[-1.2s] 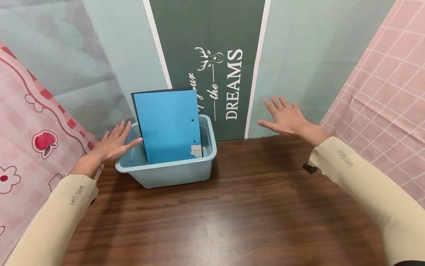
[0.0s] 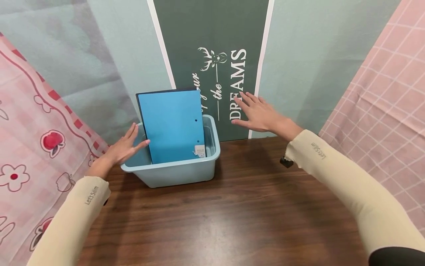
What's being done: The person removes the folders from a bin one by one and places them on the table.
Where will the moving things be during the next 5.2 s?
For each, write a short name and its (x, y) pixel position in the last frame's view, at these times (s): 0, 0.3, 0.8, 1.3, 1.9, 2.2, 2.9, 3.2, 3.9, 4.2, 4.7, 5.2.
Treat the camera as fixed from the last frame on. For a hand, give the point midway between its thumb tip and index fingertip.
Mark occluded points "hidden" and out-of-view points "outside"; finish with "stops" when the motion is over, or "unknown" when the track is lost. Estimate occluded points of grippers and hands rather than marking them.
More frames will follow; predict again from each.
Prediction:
right hand: (238, 108) (231, 110) (219, 112) (211, 113) (202, 115) (200, 113) (196, 112) (195, 111) (189, 118) (188, 121) (191, 120) (192, 117)

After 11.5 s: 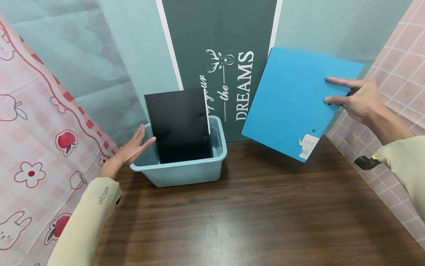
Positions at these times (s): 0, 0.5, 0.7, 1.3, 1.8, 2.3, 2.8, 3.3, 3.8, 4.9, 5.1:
blue folder: (299, 103) (305, 119) (308, 123) (311, 136) (312, 142) (315, 147) (320, 153) (324, 160) (322, 165) (320, 168) (319, 169)
right hand: (333, 88) (338, 101) (340, 105) (341, 115) (343, 119) (346, 125) (346, 127) (344, 137) (341, 143) (330, 150) (329, 150)

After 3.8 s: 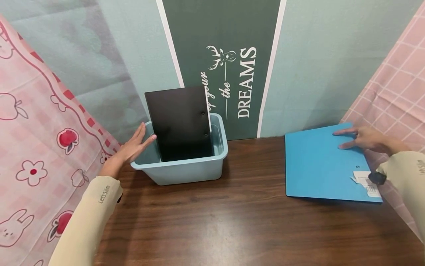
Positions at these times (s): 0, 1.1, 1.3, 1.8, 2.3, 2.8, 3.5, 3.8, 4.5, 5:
right hand: (345, 142) (334, 148) (332, 149) (331, 150) (334, 151) (336, 151) (327, 142) (322, 137) (308, 121) (292, 112)

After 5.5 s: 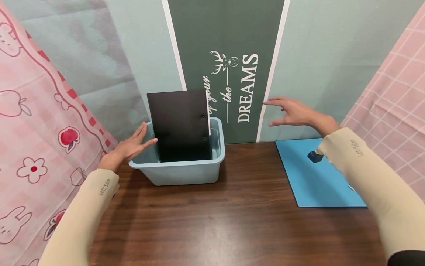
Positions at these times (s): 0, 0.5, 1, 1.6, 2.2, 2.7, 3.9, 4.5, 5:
right hand: (273, 115) (256, 113) (242, 111) (230, 110) (218, 107) (211, 107) (197, 111) (198, 112) (201, 107)

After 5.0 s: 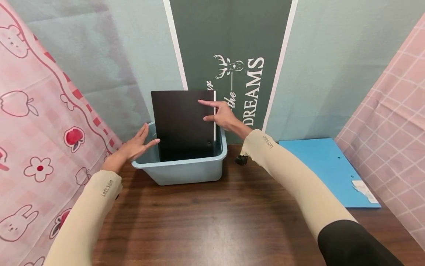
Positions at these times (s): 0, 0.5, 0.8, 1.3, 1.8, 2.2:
black folder: (185, 126) (187, 125) (188, 122) (192, 120) (195, 116) (197, 111)
right hand: (204, 110) (206, 109) (208, 106) (214, 102) (219, 98) (222, 94)

